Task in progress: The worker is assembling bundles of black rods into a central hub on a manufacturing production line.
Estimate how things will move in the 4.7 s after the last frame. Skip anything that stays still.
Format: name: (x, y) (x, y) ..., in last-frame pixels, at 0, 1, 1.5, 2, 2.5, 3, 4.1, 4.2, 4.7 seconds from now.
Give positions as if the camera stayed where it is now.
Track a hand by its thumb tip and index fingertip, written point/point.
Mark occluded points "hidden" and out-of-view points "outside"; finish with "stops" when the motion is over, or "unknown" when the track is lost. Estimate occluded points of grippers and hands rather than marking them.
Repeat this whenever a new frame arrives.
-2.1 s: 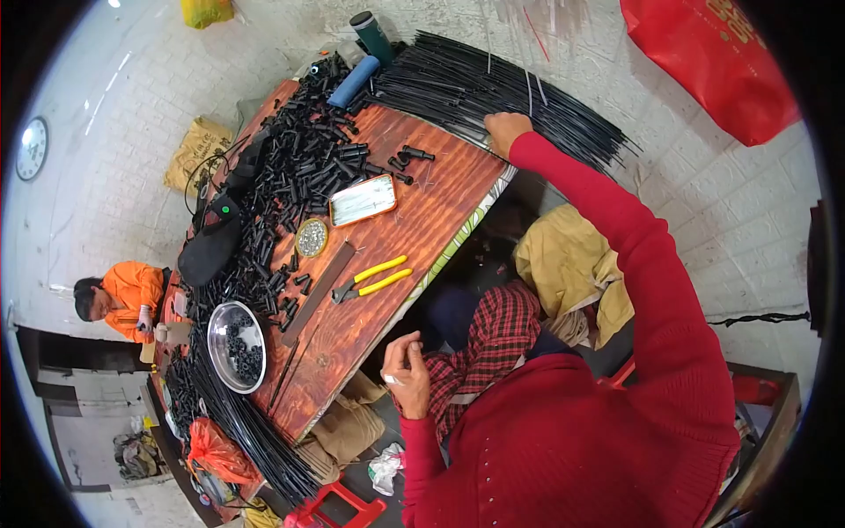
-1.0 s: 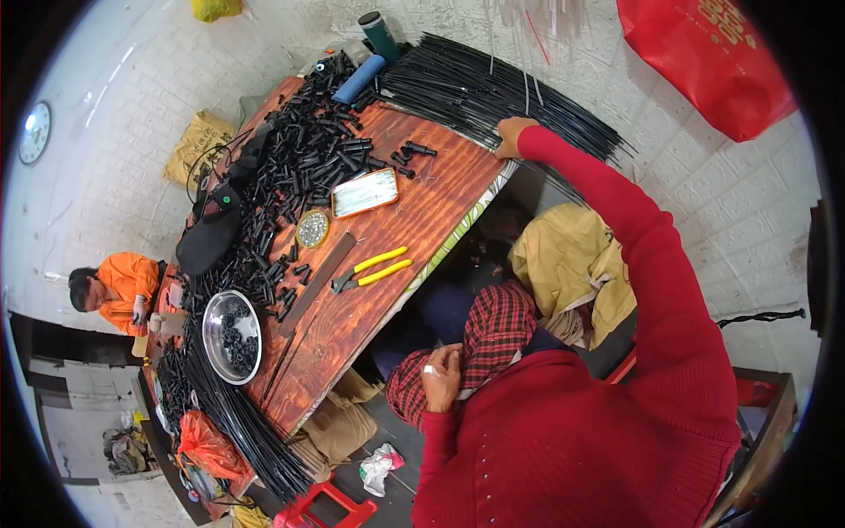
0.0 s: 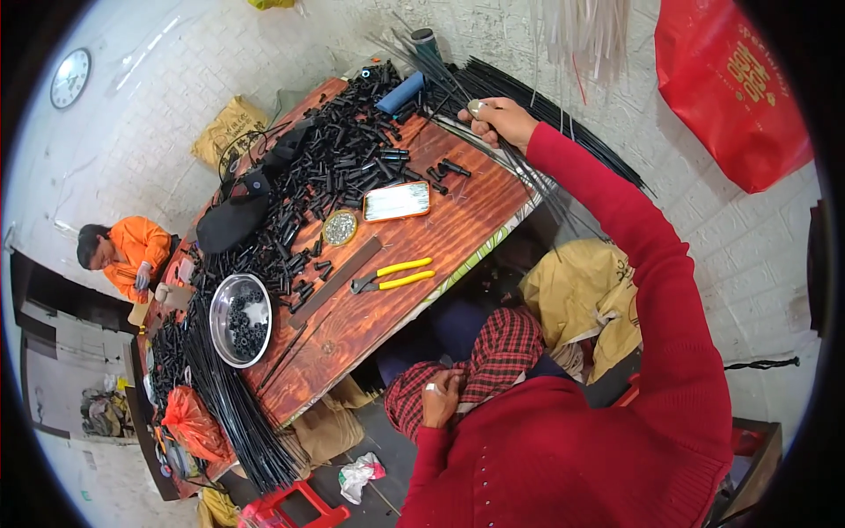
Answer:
bundle of black rods: (486, 124) (467, 98) (409, 317) (444, 372) (447, 354) stops
single black hinged rod: hidden hidden hidden hidden hidden hidden (491, 203) (491, 203) (466, 332)
left hand: (456, 376)/(459, 372) (470, 365)/(472, 357) (494, 411)/(505, 396) (470, 393)/(475, 368) (444, 350)/(456, 337) (436, 350)/(442, 341) (445, 348)/(445, 334) stops
right hand: (470, 107)/(462, 119) (480, 119)/(467, 120) (485, 347)/(467, 353) (483, 385)/(474, 388) (463, 359)/(459, 369) (467, 357)/(461, 356) (496, 307)/(481, 306) (499, 308)/(482, 306) (471, 350)/(471, 344)

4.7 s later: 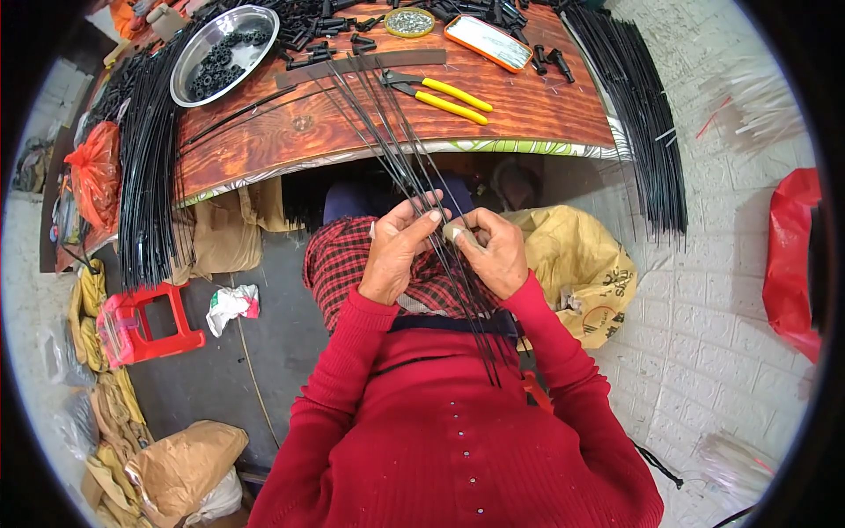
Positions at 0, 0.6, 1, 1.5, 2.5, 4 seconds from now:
bundle of black rods: (430, 218) (433, 217) (434, 219) (433, 221) (432, 235) (412, 194)
single black hinged rod: hidden (589, 97) (609, 65) (554, 41) (549, 63) (549, 63)
single black hinged rod: (457, 211) hidden hidden hidden (577, 113) (577, 113)
left hand: (437, 212)/(438, 195) (442, 215)/(446, 198) (440, 220)/(448, 193) (446, 217)/(448, 197) (437, 224)/(446, 198) (399, 157)/(420, 157)
right hand: (460, 232)/(465, 226) (597, 174)/(576, 160) (609, 67)/(607, 65) (548, 57)/(558, 60) (444, 244)/(443, 240) (419, 197)/(405, 200)

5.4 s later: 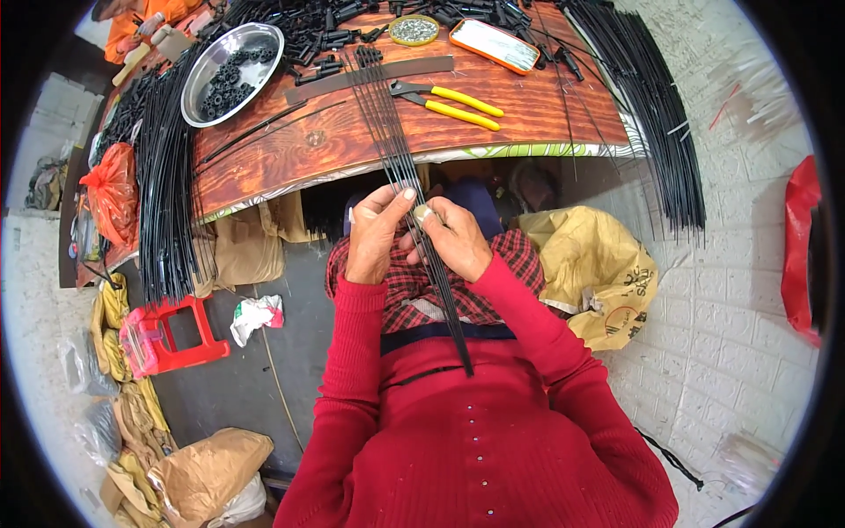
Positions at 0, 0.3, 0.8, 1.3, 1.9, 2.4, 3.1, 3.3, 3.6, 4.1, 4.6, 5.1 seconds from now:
bundle of black rods: (413, 211) (414, 210) (410, 213) (409, 216) (414, 212) (417, 214) (413, 219) (416, 219) (413, 224) (406, 199) (421, 191) (429, 220)
single black hinged rod: (585, 108) (585, 108) (585, 108) (585, 108) (583, 81) (683, 164) (437, 227) (432, 228) hidden hidden hidden hidden
left hand: (411, 192)/(418, 188) (409, 189)/(413, 194) (408, 194)/(409, 191) (407, 194)/(411, 183) (417, 198)/(420, 188) (427, 197)/(431, 184) (415, 196)/(417, 188) (415, 195)/(419, 185) (415, 197)/(418, 188) (403, 165)/(414, 161) (388, 173)/(403, 168) (424, 203)/(440, 188)
right hand: (422, 211)/(415, 221) (425, 211)/(420, 221) (421, 215)/(421, 224) (481, 180)/(483, 178) (579, 81)/(586, 84) (679, 204)/(668, 192) (454, 275)/(455, 273) (450, 278)/(454, 278) (443, 277)/(451, 278) (421, 214)/(401, 223) (423, 204)/(412, 211) (444, 238)/(429, 260)

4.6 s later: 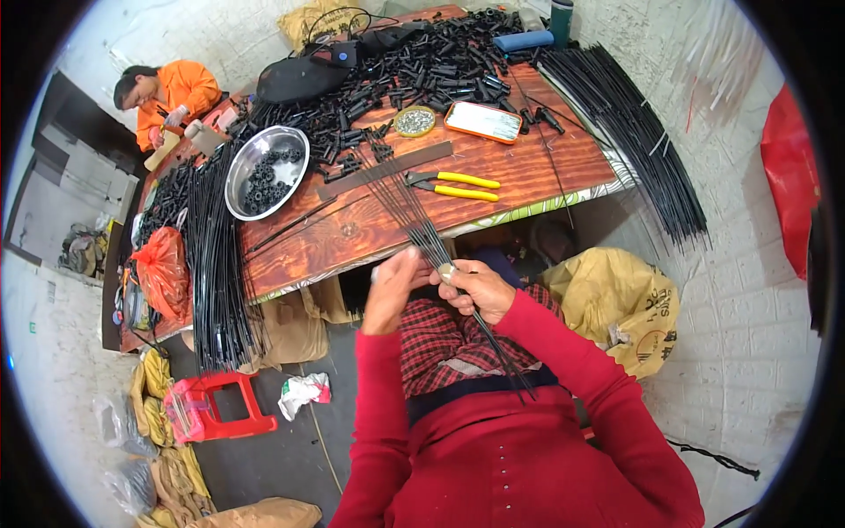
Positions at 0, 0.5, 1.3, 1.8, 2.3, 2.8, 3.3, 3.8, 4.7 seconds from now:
bundle of black rods: (442, 261) (450, 283) (470, 237) (389, 222) (389, 215) (397, 231) (391, 236) (398, 238) (384, 214)
left hand: (413, 250)/(425, 244) (444, 271)/(456, 257) (437, 288)/(449, 272) (380, 182)/(388, 170) (373, 164)/(380, 153) (375, 177)/(388, 164) (380, 239)/(403, 195) (417, 252)/(425, 203) (408, 261)/(395, 184)
right hand: (446, 272)/(438, 279) (462, 296)/(453, 316) (485, 257)/(469, 285) (401, 234)/(394, 248) (415, 241)/(408, 255) (432, 276)/(431, 280) (429, 284)/(427, 287) (429, 278)/(435, 267) (385, 241)/(374, 224)

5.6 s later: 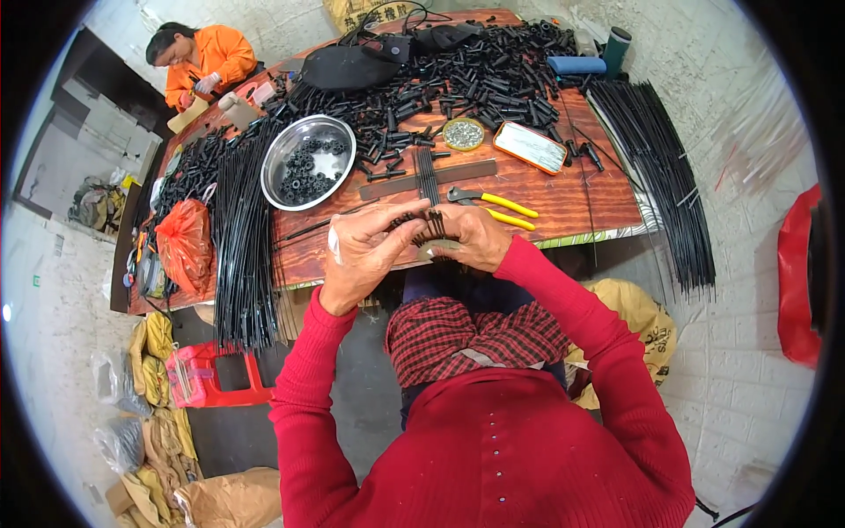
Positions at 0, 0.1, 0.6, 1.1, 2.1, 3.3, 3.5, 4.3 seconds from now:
bundle of black rods: (429, 222) (430, 221) (433, 217) (433, 216) (446, 217) (431, 221) stops
left hand: (417, 227)/(422, 203) (419, 230)/(425, 204) (428, 237)/(432, 215) (422, 236)/(430, 215) (429, 230)/(435, 211) (436, 223)/(440, 206) (437, 225)/(441, 208) (448, 232)/(450, 211)
right hand: (430, 254)/(418, 229) (430, 254)/(417, 229) (428, 260)/(407, 225) (426, 256)/(413, 232) (527, 146)/(527, 143) (488, 202)/(471, 188) (487, 203)/(469, 189) (485, 214)/(470, 199)

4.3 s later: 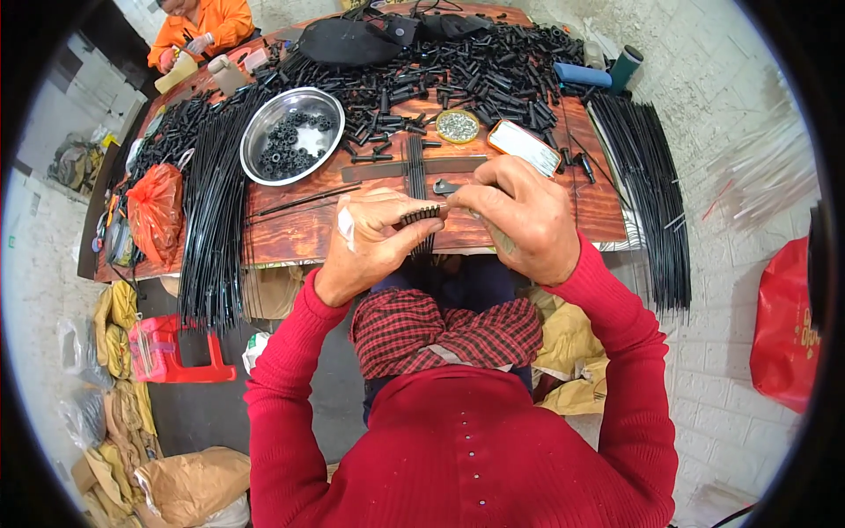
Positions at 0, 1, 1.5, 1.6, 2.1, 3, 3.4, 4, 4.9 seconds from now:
bundle of black rods: (419, 215) (422, 213) (424, 213) (425, 214) (420, 203) (421, 191) (420, 220) stops
thin metal wire: (446, 207) (446, 205) (440, 207) (441, 210) (421, 223) (387, 246) (394, 252) (413, 250) (397, 243)
yellow-handled pliers: (475, 201) (475, 201) (475, 201) (475, 201) (475, 201) (475, 201) (475, 201) (505, 206) (511, 213)
left hand: (435, 227)/(440, 206) (443, 229)/(448, 206) (442, 229)/(442, 207) (444, 231)/(447, 207) (443, 253)/(449, 233) (439, 240)/(444, 196) (435, 253)/(443, 202) (437, 255)/(436, 204) (437, 259)/(436, 200)
right hand: (478, 214)/(466, 197) (485, 211)/(464, 197) (472, 209)/(456, 197) (466, 211)/(452, 197) (421, 232)/(416, 215) (415, 252)/(397, 232) (463, 193)/(457, 151) (501, 223)/(502, 192) (521, 149)/(522, 145)

